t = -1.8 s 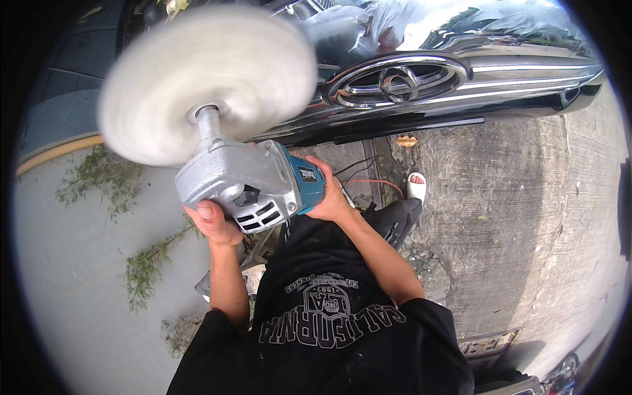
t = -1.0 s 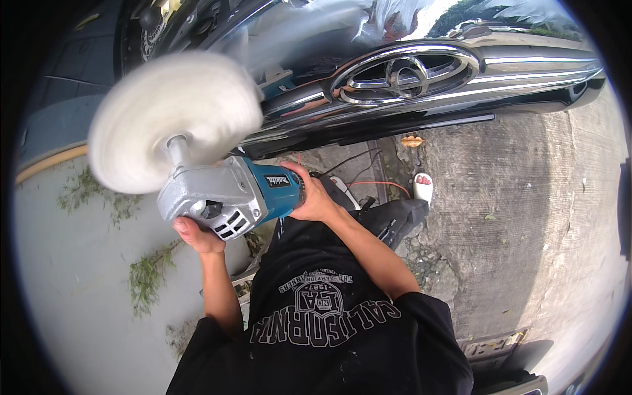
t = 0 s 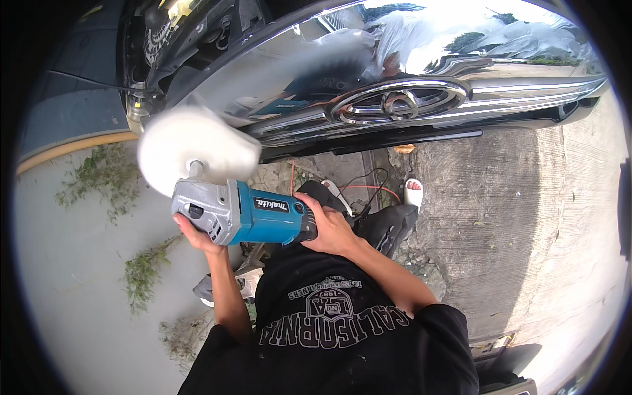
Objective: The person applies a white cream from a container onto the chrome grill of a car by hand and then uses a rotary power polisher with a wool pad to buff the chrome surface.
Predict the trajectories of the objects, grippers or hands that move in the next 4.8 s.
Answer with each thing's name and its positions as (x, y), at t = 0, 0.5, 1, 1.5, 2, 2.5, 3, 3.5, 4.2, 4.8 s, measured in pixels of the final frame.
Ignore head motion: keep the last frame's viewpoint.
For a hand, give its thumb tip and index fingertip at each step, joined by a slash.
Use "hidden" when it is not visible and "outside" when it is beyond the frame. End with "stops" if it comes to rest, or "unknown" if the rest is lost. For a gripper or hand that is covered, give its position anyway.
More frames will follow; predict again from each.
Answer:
blue rotary polisher with white wool pad: (225, 205) (321, 209) (274, 226) (282, 238) (276, 232) (243, 222) (302, 211) (407, 187) (243, 170) (262, 133)
left hand: (172, 216)/(184, 187) (220, 191)/(263, 158) (195, 220)/(231, 185) (212, 231)/(248, 203) (196, 227)/(231, 199) (176, 220)/(206, 192) (202, 202)/(245, 171) (327, 111)/(388, 108) (169, 185)/(188, 136) (214, 156)/(219, 69)
right hand: (303, 237)/(300, 192) (394, 305)/(430, 236) (380, 304)/(392, 231) (384, 317)/(400, 244) (384, 325)/(403, 244) (361, 310)/(370, 225) (401, 316)/(425, 237) (429, 314)/(473, 251) (307, 223)/(319, 165) (283, 210)/(320, 145)

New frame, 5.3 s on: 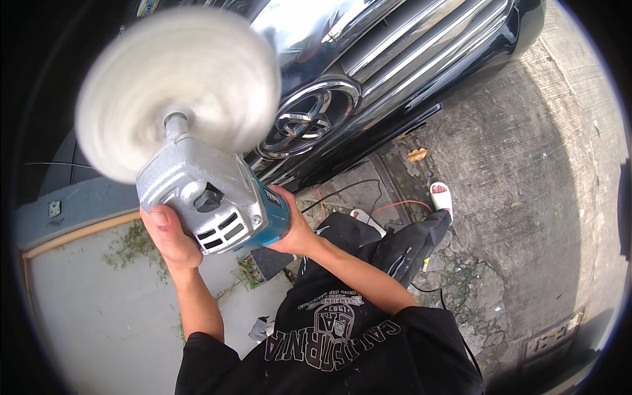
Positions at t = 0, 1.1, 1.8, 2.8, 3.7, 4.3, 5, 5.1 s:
blue rotary polisher with white wool pad: (205, 193) (285, 90) (310, 188) (369, 176) (297, 200) (368, 104) (457, 51) (441, 51)
left hand: (151, 209)/(165, 165) outside/(296, 16) (234, 195)/(253, 154) (295, 179)/(325, 138) (206, 208)/(244, 164) (212, 46)/(306, 34) outside/(382, 14) outside/(386, 13)
right hand: (257, 241)/(271, 185) (272, 229)/(294, 158) (407, 269)/(406, 196) (450, 252)/(456, 183) (444, 293)/(446, 202) (470, 280)/(501, 184) (466, 281)/(504, 196) (460, 278)/(501, 196)

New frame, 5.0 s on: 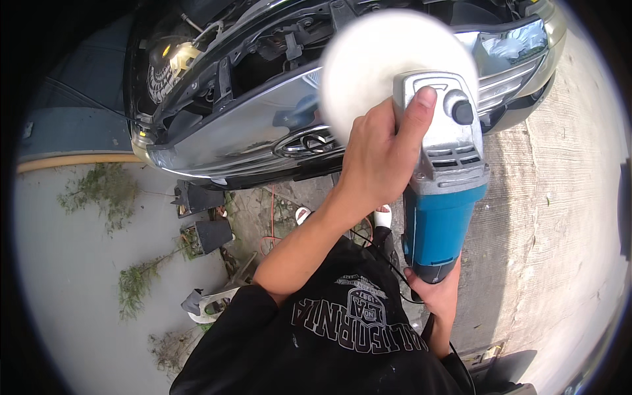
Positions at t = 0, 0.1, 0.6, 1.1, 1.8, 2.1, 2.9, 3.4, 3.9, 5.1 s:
blue rotary polisher with white wool pad: (439, 148) (431, 145) (220, 206) (249, 204) (207, 210) (170, 208) (164, 209) (180, 216) (168, 213) (159, 207)
left hand: (402, 91)/(412, 113) (412, 86)/(415, 114) (171, 196)/(195, 172) (196, 199)/(221, 177) (173, 214)/(189, 196) (148, 205)/(161, 192) (141, 199)/(156, 189) (150, 201)/(172, 195) (143, 199)/(164, 194) (136, 194)/(153, 184)
right hand: (400, 276)/(436, 229) (397, 273)/(434, 229) (283, 279)/(299, 214) (317, 278)/(330, 220) (264, 268)/(264, 216) (205, 259)/(208, 215) (198, 265)/(200, 223) (203, 291)/(215, 248) (191, 285)/(204, 242) (189, 270)/(197, 228)

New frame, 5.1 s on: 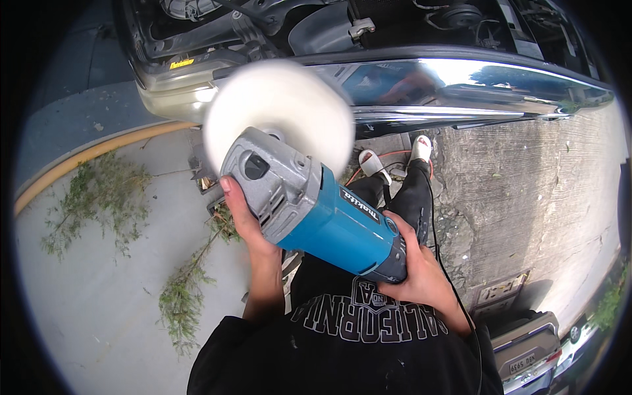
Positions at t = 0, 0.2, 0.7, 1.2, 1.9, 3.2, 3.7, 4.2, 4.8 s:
blue rotary polisher with white wool pad: (291, 193) (359, 195) (261, 188) (359, 190) (234, 184) (398, 175) (507, 156) (428, 181) (523, 140)
left hand: (218, 181)/(249, 149) (301, 181)/(343, 154) (196, 186)/(220, 151) (315, 189)/(343, 163) (175, 179)/(203, 149) (363, 193)/(372, 153) (547, 176)/(529, 144) (389, 188)/(387, 142) (545, 362)/(550, 352)
right hand: (384, 282)/(392, 212) (417, 297)/(442, 233) (356, 256)/(357, 193) (407, 254)/(422, 208) (324, 265)/(324, 201) (440, 221)/(449, 176) (486, 219)/(505, 178) (461, 229)/(474, 181) (502, 230)/(526, 191)

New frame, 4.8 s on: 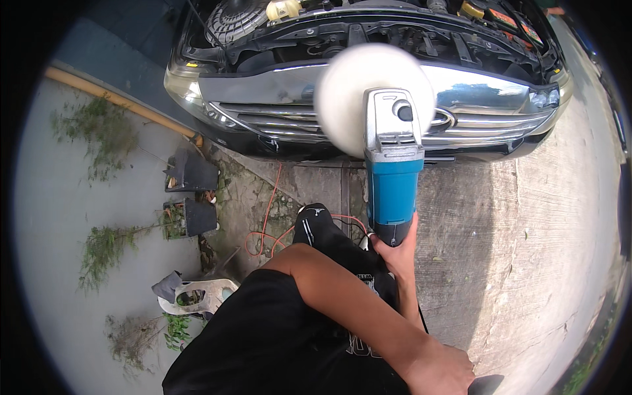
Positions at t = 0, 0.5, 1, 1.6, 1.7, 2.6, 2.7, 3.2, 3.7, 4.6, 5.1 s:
blue rotary polisher with white wool pad: (391, 143) (366, 144) (300, 150) (372, 135) (390, 133) (288, 160) (311, 163) (307, 171) (248, 155) (309, 135) (263, 147)
left hand: outside outside (256, 154)/(277, 140) (332, 111)/(338, 107) (384, 117)/(369, 104) (251, 161)/(265, 144) (286, 166)/(290, 149) (282, 182)/(283, 163) (225, 162)/(229, 145) (298, 141)/(288, 118) (238, 153)/(241, 136)
right hand: (374, 236)/(406, 201) (363, 236)/(392, 196) (328, 242)/(351, 196) (367, 240)/(405, 196) (373, 240)/(414, 199) (332, 240)/(346, 190) (347, 244)/(364, 200) (337, 237)/(357, 197) (293, 214)/(304, 170) (336, 218)/(355, 172) (309, 212)/(320, 167)

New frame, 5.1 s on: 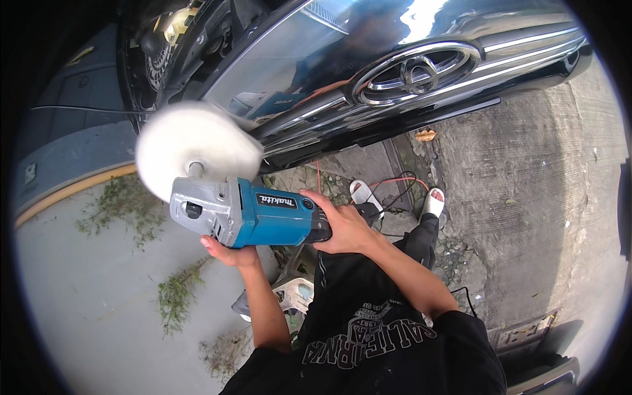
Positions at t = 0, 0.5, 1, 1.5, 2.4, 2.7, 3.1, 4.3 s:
blue rotary polisher with white wool pad: (225, 207) (238, 162) (245, 147) (228, 190) (330, 126) (391, 159) (566, 95) (467, 151)
left hand: (198, 238)/(202, 204) (213, 229)/(190, 164) (232, 221)/(190, 142) (207, 241)/(195, 197) (385, 200)/(262, 87) (452, 270)/(328, 131) (616, 150)/(578, 77) (537, 206)/(449, 128)
right hand: (318, 240)/(306, 187) (322, 217)/(332, 153) (321, 215)/(343, 149) (318, 230)/(318, 173) (377, 246)/(401, 168) (431, 267)/(451, 192) (507, 215)/(527, 164) (483, 237)/(489, 176)

